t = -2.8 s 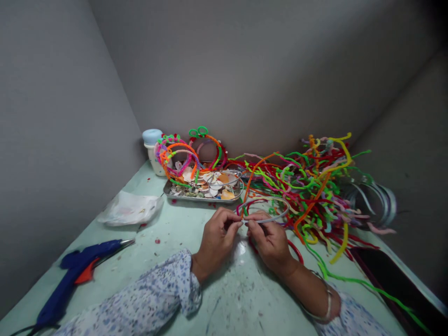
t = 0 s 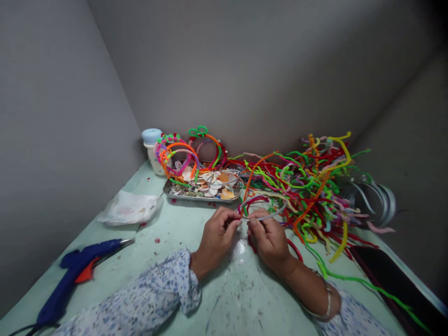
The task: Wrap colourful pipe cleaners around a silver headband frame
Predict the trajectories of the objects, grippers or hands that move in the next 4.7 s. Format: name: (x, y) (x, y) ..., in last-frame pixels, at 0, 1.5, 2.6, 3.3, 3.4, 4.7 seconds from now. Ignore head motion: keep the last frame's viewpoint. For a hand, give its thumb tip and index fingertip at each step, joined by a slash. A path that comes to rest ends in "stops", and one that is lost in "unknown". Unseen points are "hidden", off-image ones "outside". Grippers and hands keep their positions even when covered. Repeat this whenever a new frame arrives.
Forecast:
silver headband frame: (279, 212) (278, 211) (279, 211) (277, 198) (278, 198) (265, 176)
magenta pipe cleaner: (255, 198) (255, 197) (256, 202) (249, 219) (249, 219) (250, 215)
left hand: (238, 219)/(241, 219) (241, 223)/(242, 219) (241, 215)/(240, 218) (240, 212)/(239, 215) (240, 213)/(239, 215) (233, 211)/(232, 209)
right hand: (252, 220)/(247, 223) (253, 218)/(248, 222) (248, 219)/(244, 209) (245, 219)/(241, 204) (245, 220)/(241, 205) (254, 207)/(251, 207)

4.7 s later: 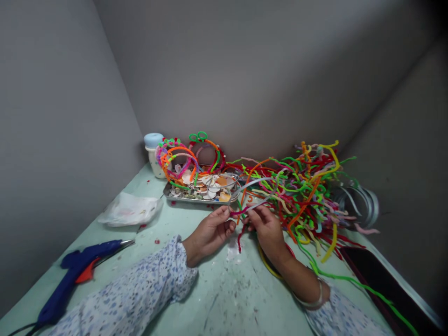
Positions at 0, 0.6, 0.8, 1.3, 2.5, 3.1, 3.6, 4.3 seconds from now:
silver headband frame: (260, 180) (260, 176) (259, 177) (251, 171) (261, 179) (259, 186) (260, 194) (261, 193)
magenta pipe cleaner: (246, 217) (250, 216) (249, 220) (249, 214) (293, 221) (304, 252) (301, 256) (305, 259)
left hand: (231, 212)/(229, 210) (231, 211)/(230, 213) (231, 211)/(230, 212) (226, 206)/(225, 207) (233, 213)/(234, 214) (238, 219)/(237, 218) (237, 218)/(236, 216) (239, 223)/(239, 217)
right hand: (250, 209)/(248, 209) (258, 206)/(255, 211) (253, 207)/(251, 220) (249, 217)/(249, 213) (244, 221)/(241, 214) (244, 220)/(242, 221) stops

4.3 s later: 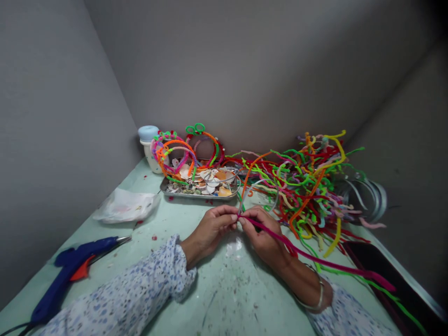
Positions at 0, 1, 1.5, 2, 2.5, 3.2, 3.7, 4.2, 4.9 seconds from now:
magenta pipe cleaner: (308, 256) (307, 257) (305, 259) (302, 271) (307, 260) (308, 238) (308, 262) (295, 275) (281, 284)
left hand: (239, 219)/(238, 212) (239, 216)/(238, 212) (238, 214)/(235, 207) (240, 216)/(236, 211) (240, 214)/(236, 210) (242, 215)/(242, 212) (239, 212)/(239, 217) (237, 213)/(235, 218) (241, 209)/(240, 215)
right hand: (243, 219)/(242, 219) (242, 217)/(241, 220) (246, 220)/(239, 217) (242, 216)/(239, 219) (242, 218)/(238, 217) (245, 216)/(243, 216) (245, 217)/(243, 216) (247, 218)/(242, 213) (251, 215)/(242, 208)

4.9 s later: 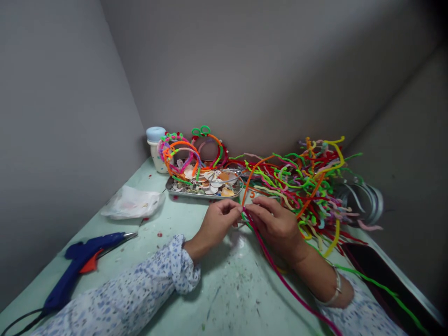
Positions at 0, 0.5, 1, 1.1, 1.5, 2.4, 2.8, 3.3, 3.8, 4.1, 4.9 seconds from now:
silver headband frame: (262, 195) (265, 198) (265, 199) (265, 199) (267, 216) (270, 219) (270, 220) (268, 214) stops
magenta pipe cleaner: (281, 278) (266, 283) (279, 279) (284, 277) (301, 276) (317, 189) (285, 164) (266, 166) (268, 167) (272, 169) (277, 168)
right hand: (253, 213)/(245, 207) (253, 213)/(248, 207) (255, 215)/(246, 209) (255, 214)/(247, 208) (255, 213)/(247, 207) (254, 210)/(250, 208) (251, 207)/(250, 209) (249, 208)/(249, 212) stops

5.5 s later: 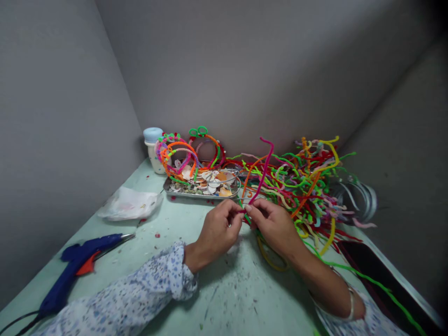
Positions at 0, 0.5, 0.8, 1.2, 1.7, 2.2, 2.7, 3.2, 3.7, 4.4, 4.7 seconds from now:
silver headband frame: (265, 214) (264, 213) (261, 211) (262, 194) (264, 191) (264, 192) (264, 190) (266, 190) stops
magenta pipe cleaner: (265, 169) (258, 174) (269, 170) (251, 172) (255, 174) (254, 176) (248, 179) (248, 180) (248, 184) stops
right hand: (246, 206)/(248, 216) (246, 207)/(246, 215) (245, 209)/(244, 207) (247, 213)/(241, 209) (250, 210)/(243, 206) (248, 212)/(241, 206) (248, 212)/(240, 205) (248, 211)/(241, 205) (248, 212)/(244, 207) stops

